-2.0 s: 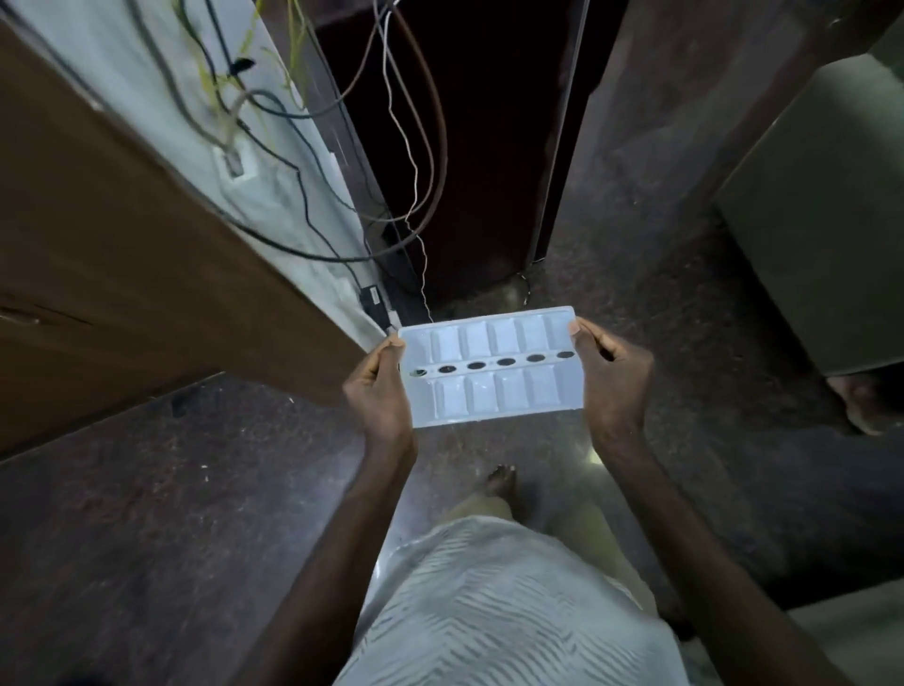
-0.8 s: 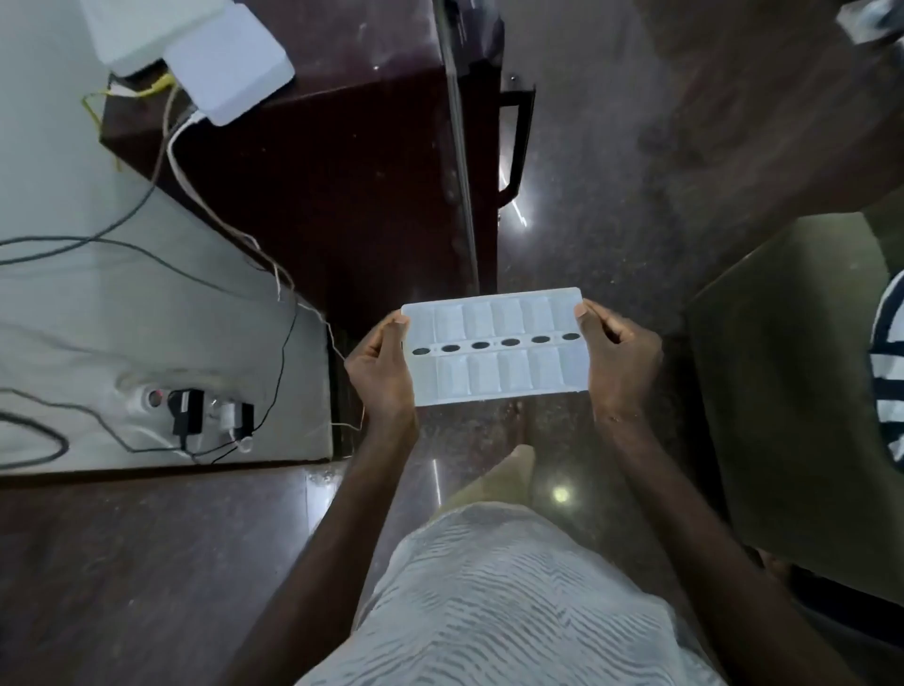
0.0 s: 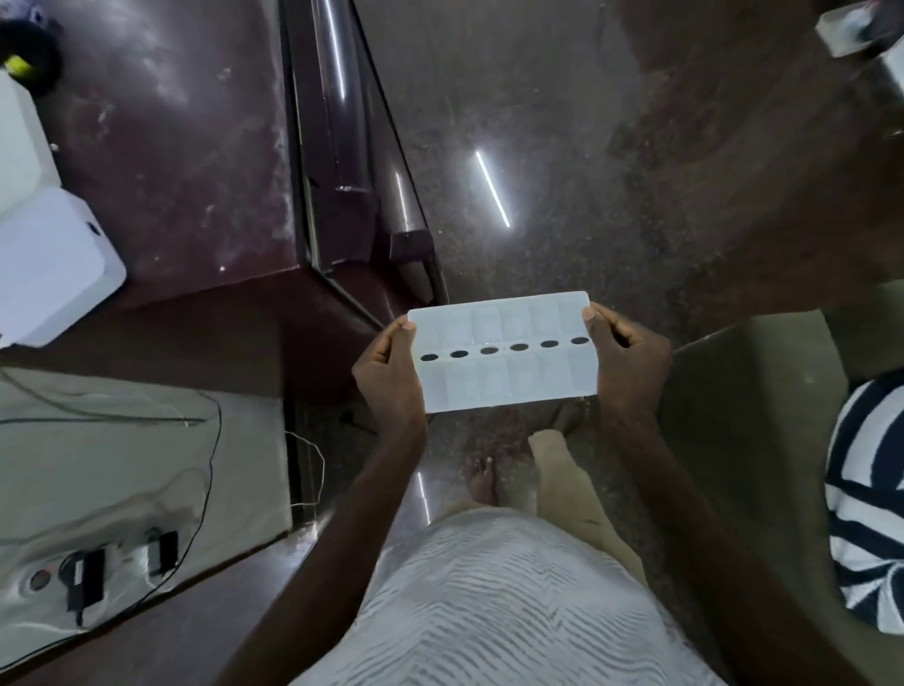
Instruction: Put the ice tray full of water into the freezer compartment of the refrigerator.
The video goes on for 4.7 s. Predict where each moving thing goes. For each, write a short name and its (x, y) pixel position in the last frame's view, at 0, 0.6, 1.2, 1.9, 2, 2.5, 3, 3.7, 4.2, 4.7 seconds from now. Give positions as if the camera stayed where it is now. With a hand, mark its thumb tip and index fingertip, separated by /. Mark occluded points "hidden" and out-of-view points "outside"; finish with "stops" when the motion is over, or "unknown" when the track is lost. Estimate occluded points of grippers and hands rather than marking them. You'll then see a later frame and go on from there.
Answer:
white plastic ice tray: (504, 351) (615, 168) (682, 8) outside outside outside outside outside outside (719, 11)
left hand: (407, 330)/(413, 319) (522, 157)/(524, 147) (599, 5)/(599, 4) outside outside outside outside outside outside (746, 58)/(713, 78)
right hand: (593, 313)/(595, 304) (699, 120)/(695, 121) outside outside outside outside outside outside outside outside

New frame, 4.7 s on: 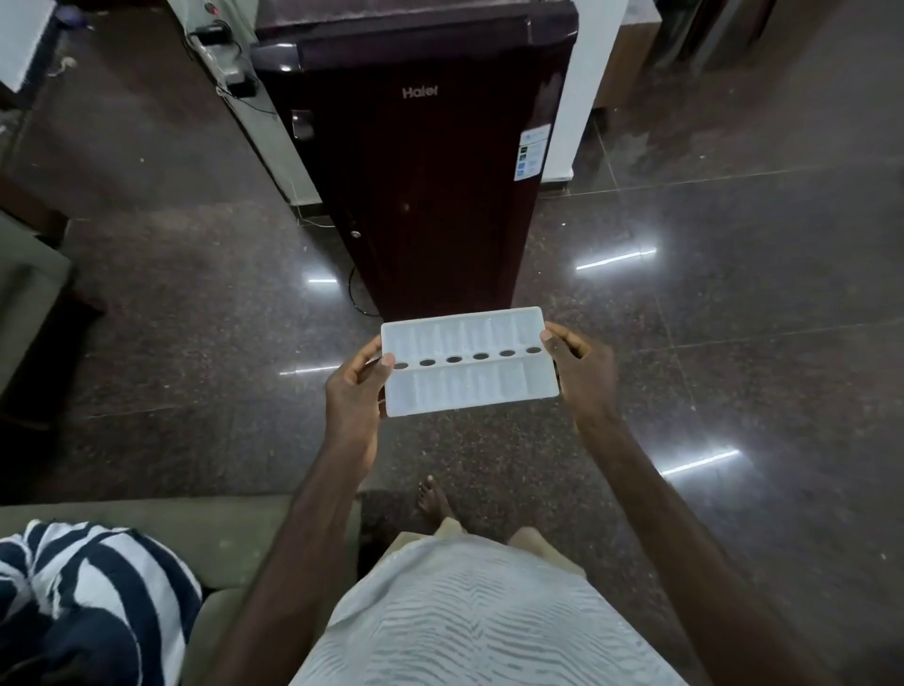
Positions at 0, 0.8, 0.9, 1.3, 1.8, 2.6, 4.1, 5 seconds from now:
white plastic ice tray: (469, 361) (422, 218) (408, 207) (346, 194) (270, 185) (245, 205) (321, 271) (369, 245)
maroon refrigerator door: (435, 184) (435, 184) (435, 184) (450, 175) (463, 183) (465, 197) (538, 265) (589, 203)
left hand: (390, 357)/(386, 337) (350, 214)/(351, 200) (337, 204)/(338, 190) (275, 186)/(277, 174) (198, 176)/(202, 166) (167, 199)/(173, 187) (235, 266)/(240, 253) (289, 238)/(291, 228)
right hand: (545, 332)/(543, 323) (489, 143)/(491, 145) (464, 103)/(470, 101) (326, 46)/outside (297, 52)/(316, 23) (299, 68)/(317, 62) (504, 208)/(474, 211) (555, 195)/(541, 175)

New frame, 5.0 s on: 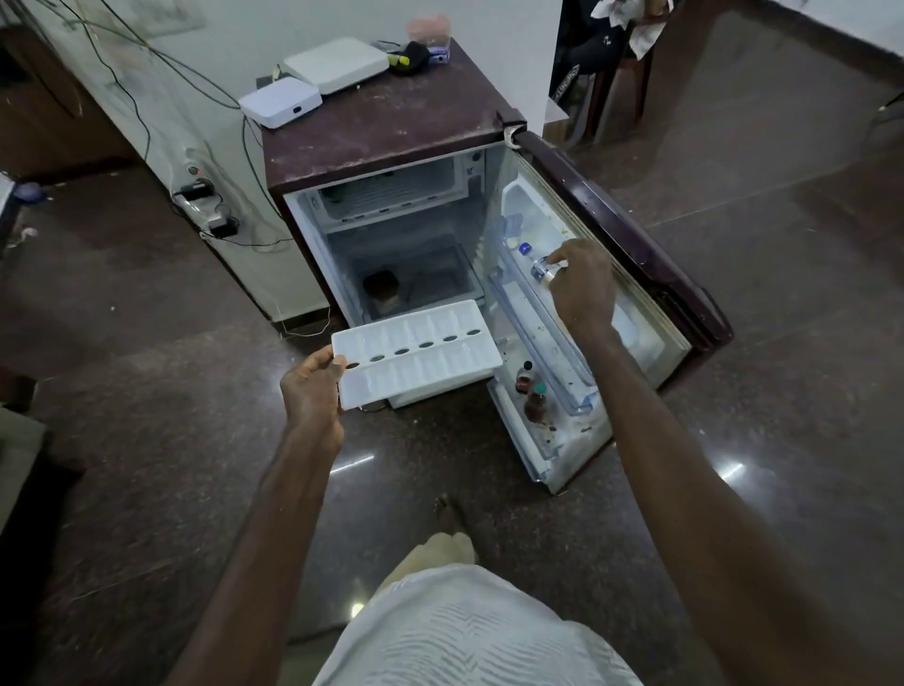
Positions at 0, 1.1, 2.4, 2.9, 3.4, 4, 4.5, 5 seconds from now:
white plastic ice tray: (415, 351) (410, 225) hidden hidden hidden hidden (406, 184) (406, 184)
maroon refrigerator door: (600, 318) (600, 318) (600, 318) (600, 318) (600, 318) (600, 318) (612, 297) (590, 291)
left hand: (343, 361)/(340, 351) (363, 247)/(360, 243) unknown
right hand: (572, 277)/(555, 263) (464, 212)/(462, 217) unknown

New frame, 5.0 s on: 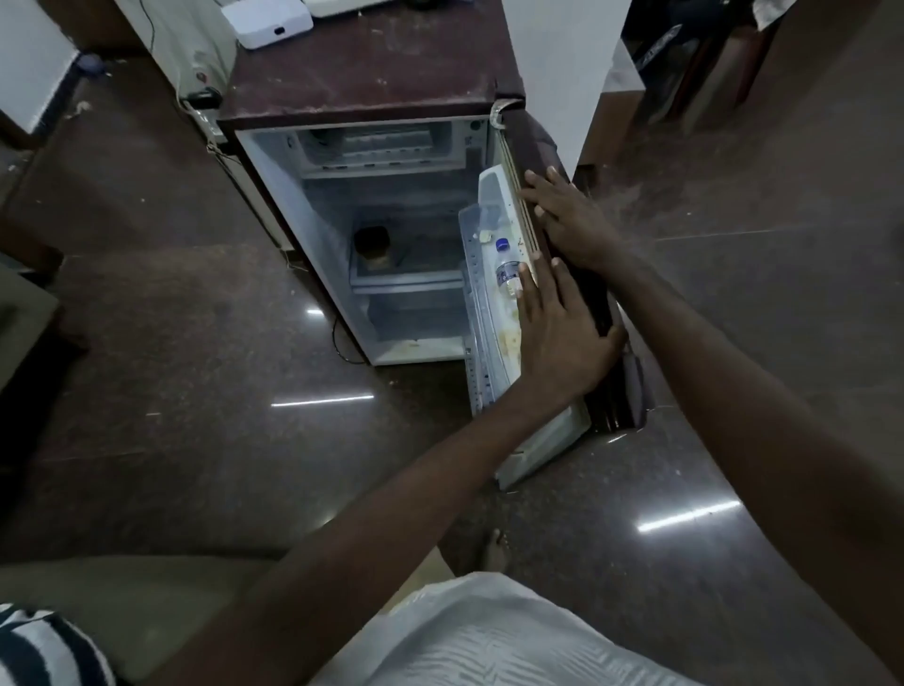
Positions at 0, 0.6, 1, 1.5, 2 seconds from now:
maroon refrigerator door: (554, 311) (457, 282) (424, 282) (405, 241) (405, 229)
left hand: (619, 321)/(550, 261) (484, 304)/(441, 252) (366, 255)/(359, 236) (308, 184)/(303, 160) (298, 159)/(298, 122)
right hand: (538, 213)/(520, 193) (446, 232)/(434, 222) (382, 213)/(376, 187) (326, 151)/(340, 113) (319, 121)/(336, 83)

